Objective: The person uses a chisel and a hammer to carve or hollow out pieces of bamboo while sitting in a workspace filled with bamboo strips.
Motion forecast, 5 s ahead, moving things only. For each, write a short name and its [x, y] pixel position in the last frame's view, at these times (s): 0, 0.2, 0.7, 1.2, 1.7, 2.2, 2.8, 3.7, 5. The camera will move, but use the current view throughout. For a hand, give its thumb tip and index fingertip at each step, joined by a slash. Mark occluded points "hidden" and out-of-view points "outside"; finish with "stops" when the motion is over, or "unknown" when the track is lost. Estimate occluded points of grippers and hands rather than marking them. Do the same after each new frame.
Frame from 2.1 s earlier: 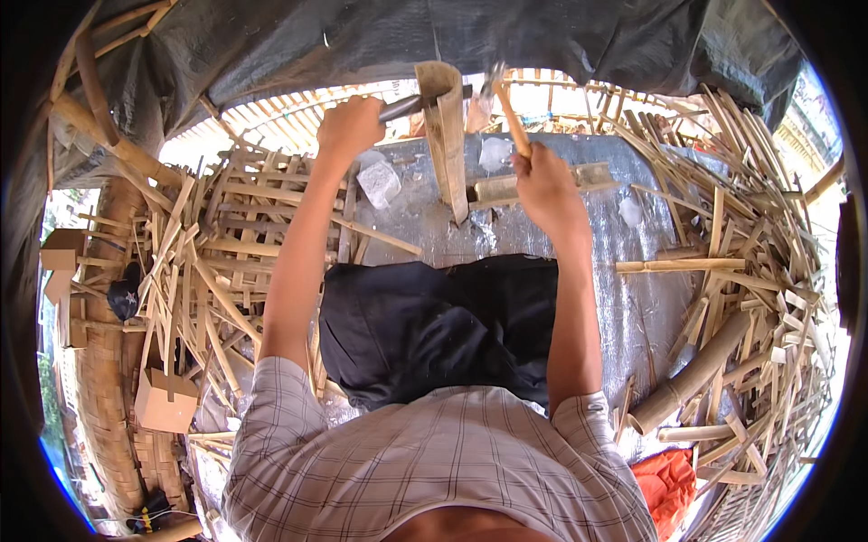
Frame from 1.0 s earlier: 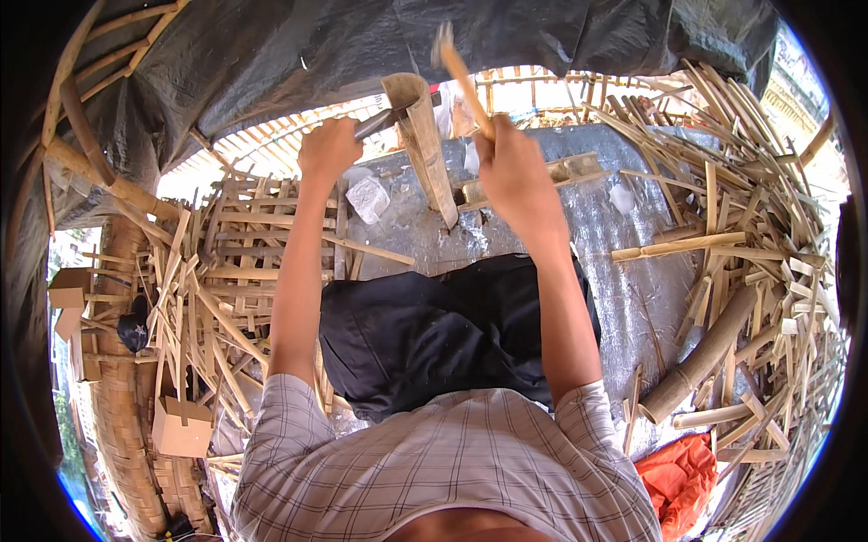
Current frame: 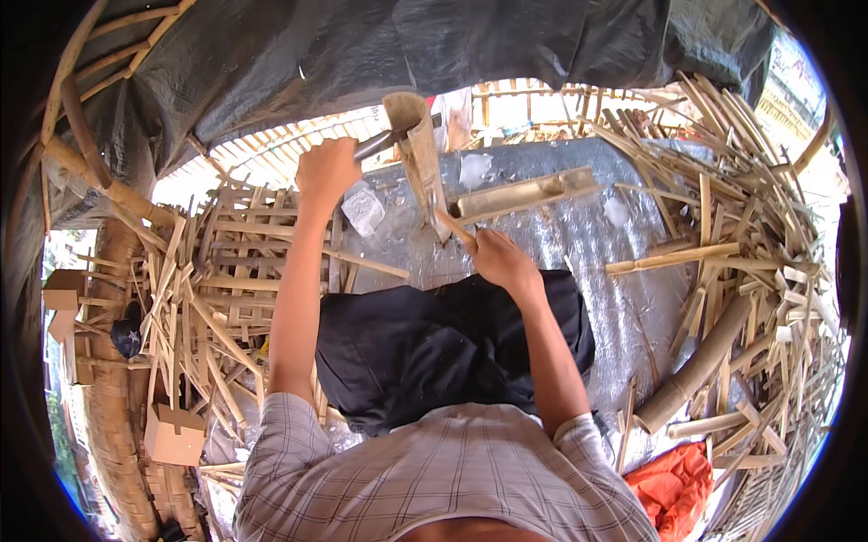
wooden-handled hammer: [454, 228] [504, 111] [495, 137] [469, 194] [439, 168] [454, 137] [505, 109] [464, 179] [505, 265]
steel-handled chisel blade: [377, 142] [366, 148] [411, 213] [427, 195] [426, 188] [423, 191] [416, 192] [443, 202] [392, 187]
half-split bamboo section: [420, 163] [412, 166] [436, 184] [411, 181] [406, 176] [403, 177] [398, 176] [420, 188] [380, 163]
left hand: [347, 161]/[346, 153] [341, 166]/[339, 159] [407, 233]/[420, 222] [444, 201]/[440, 209] [444, 200]/[438, 215] [442, 204]/[436, 210] [438, 204]/[431, 210] [466, 220]/[457, 223] [407, 184]/[409, 190]
right hand: [471, 239]/[479, 239] [508, 158]/[517, 168] [496, 191]/[501, 207] [505, 234]/[522, 234] [476, 213]/[496, 212] [490, 181]/[510, 193] [489, 181]/[500, 184] [491, 231]/[508, 231] [509, 276]/[512, 290]

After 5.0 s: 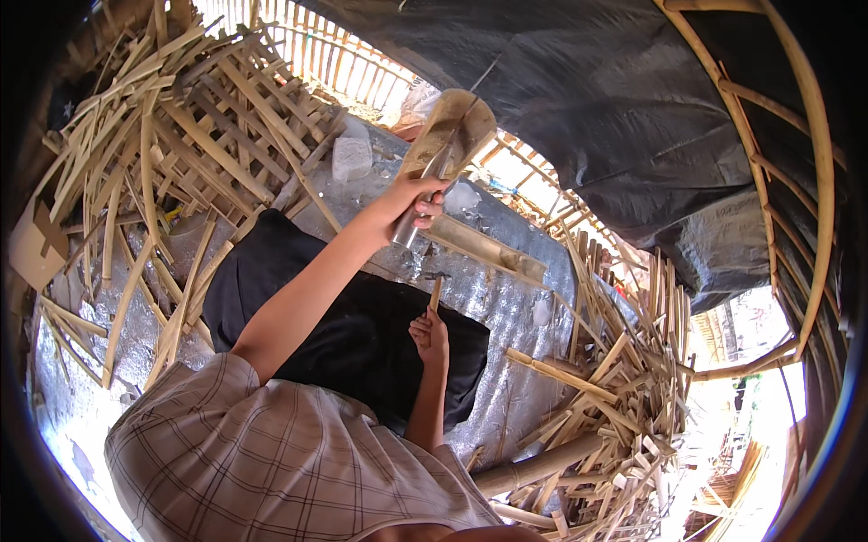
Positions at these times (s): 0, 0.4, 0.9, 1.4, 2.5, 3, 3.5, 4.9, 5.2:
wooden-handled hammer: [435, 294] [424, 295] [424, 301] [429, 305] stops
steel-handled chisel blade: [431, 173] [429, 218] [361, 175] [291, 157] [388, 207] [368, 199] [419, 242] [403, 219] [387, 226]
half-split bamboo section: [439, 146] [452, 196] [396, 178] [320, 183] [374, 159] [350, 157] [398, 180] [395, 191] [393, 187]
left hand: [447, 184]/[441, 188] [426, 237]/[421, 240] [360, 187]/[345, 215] [292, 127]/[288, 140] [397, 268]/[379, 265] [394, 244]/[376, 246] [418, 276]/[415, 265] [416, 261]/[395, 258] [401, 263]/[383, 259]
right hand: [432, 305]/[428, 318] [416, 301]/[415, 313] [410, 302]/[414, 314] [422, 309]/[427, 319] [431, 321]/[435, 328] [431, 320]/[434, 326] stops

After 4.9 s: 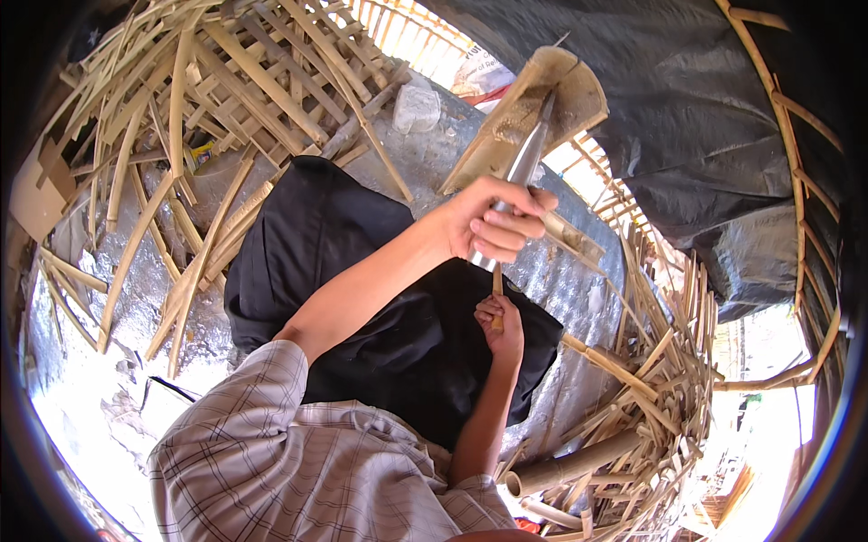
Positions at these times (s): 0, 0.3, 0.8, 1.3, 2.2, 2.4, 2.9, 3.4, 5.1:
wooden-handled hammer: [498, 283] [496, 280] [496, 283] [496, 281] [496, 280] [495, 281] [497, 226] [503, 214] [465, 231]
steel-handled chisel blade: [526, 157] [515, 160] [543, 180] [517, 148] [484, 149] [487, 156] [486, 150] [482, 147] [474, 141]
half-split bamboo section: [521, 122] [530, 113] [569, 156] [536, 119] [462, 102] [466, 108] [463, 107] [458, 103] [440, 108]
left hand: [539, 209]/[509, 203] [529, 206]/[501, 201] [549, 203]/[523, 212] [531, 168]/[526, 185] [513, 137]/[515, 150] [515, 138]/[514, 151] [509, 126]/[507, 147] [506, 125]/[507, 141] [501, 117]/[493, 135]
right hand: [494, 291]/[499, 298] [492, 288]/[495, 296] [489, 288]/[493, 298] [488, 290]/[492, 298] [489, 288]/[493, 298] [487, 288]/[491, 298] [472, 264]/[477, 268] [477, 255]/[484, 261] [458, 265]/[469, 264]

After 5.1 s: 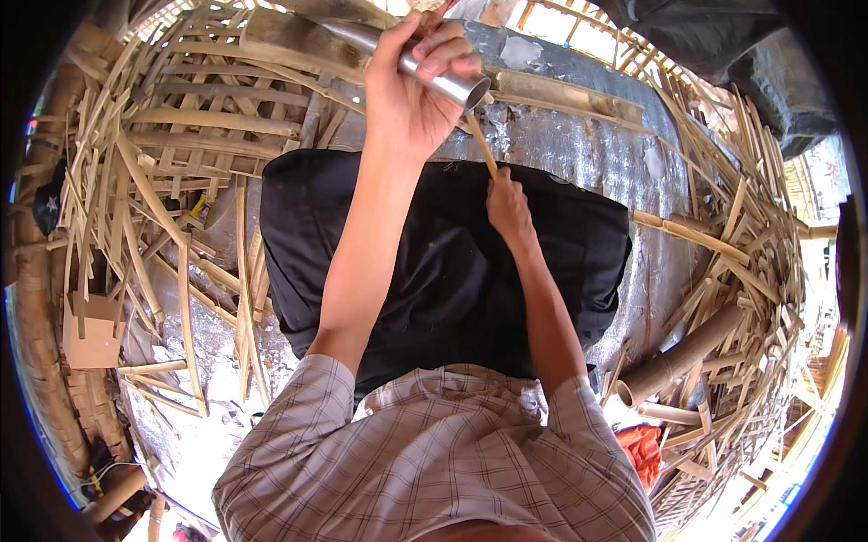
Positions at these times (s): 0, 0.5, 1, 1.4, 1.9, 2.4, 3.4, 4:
wooden-handled hammer: [481, 144] [552, 112] [505, 127] [481, 140] [521, 107] [484, 138] [515, 153] hidden
steel-handled chisel blade: [401, 57] [404, 60] [400, 55] [396, 56] [387, 58] [383, 49] [426, 62] [548, 107]
half-split bamboo section: [342, 49] [347, 43] [354, 30] [342, 38] [351, 47] [355, 41] [399, 24] [528, 49]
left hand: [414, 16]/[419, 39] [420, 21]/[427, 39] [417, 19]/[422, 38] [414, 22]/[418, 40] [401, 19]/[405, 40] [401, 22]/[404, 41] [482, 77]/[479, 94] [576, 182]/[561, 179]
right hand: [491, 182]/[502, 175] [514, 151]/[525, 157] [504, 167]/[511, 177] [493, 172]/[503, 173] [513, 154]/[522, 166] [493, 172]/[500, 175] [497, 170]/[506, 178] [515, 164]/[508, 161]

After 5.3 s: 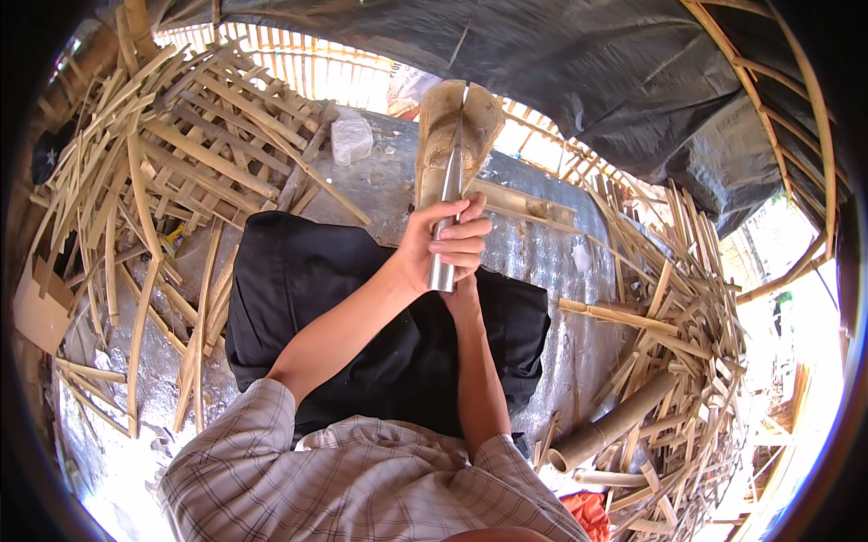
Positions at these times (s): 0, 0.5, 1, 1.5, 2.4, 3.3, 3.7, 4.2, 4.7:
wooden-handled hammer: hidden [605, 210] [598, 187] [635, 187] [611, 176] [642, 194] [604, 153] [554, 173] [511, 177]
steel-handled chisel blade: [452, 183] [469, 198] [472, 196] [476, 198] [477, 200] [475, 192] [464, 181] [473, 186] [464, 178]
half-split bamboo section: [453, 141] [465, 158] [463, 155] [468, 158] [472, 157] [469, 154] [460, 145] [467, 149] [458, 144]
left hand: [470, 201]/[462, 219] [487, 221]/[464, 240] [490, 222]/[468, 240] [494, 228]/[472, 243] [497, 225]/[476, 240] [495, 215]/[471, 232] [487, 206]/[461, 220] [494, 214]/[469, 225] [486, 210]/[462, 221]
right hand: [471, 249]/[451, 258] [547, 257]/[538, 264] [590, 254]/[560, 275] [597, 252]/[575, 268] [571, 242]/[562, 258] [573, 242]/[560, 254] [572, 230]/[567, 246] [546, 225]/[551, 233] [530, 233]/[540, 239]

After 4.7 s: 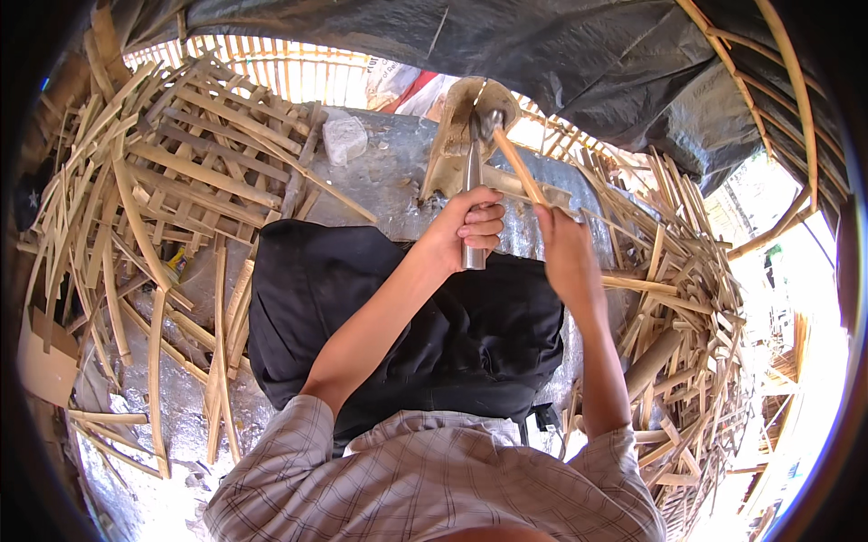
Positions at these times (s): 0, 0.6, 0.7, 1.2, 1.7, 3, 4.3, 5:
wooden-handled hammer: [517, 165] [614, 129] [536, 181] [508, 268] [503, 285] [496, 283] stops
steel-handled chisel blade: [473, 171] [475, 181] [476, 180] [472, 193] [431, 177] [435, 206] [409, 187] [345, 237]
half-split bamboo section: [464, 138] [472, 141] [474, 142] [469, 150] [432, 133] [437, 148] [404, 120] [381, 154]
left hand: [497, 199]/[476, 212] [500, 207]/[479, 216] [503, 208]/[482, 218] [496, 211]/[476, 223] [458, 197]/[442, 208] [455, 175]/[452, 186] [438, 170]/[430, 141] [282, 179]/[345, 181]
right hand: [541, 217]/[548, 221] [575, 201]/[571, 215] [549, 220]/[550, 228] [488, 300]/[492, 315] [500, 289]/[507, 305] stops

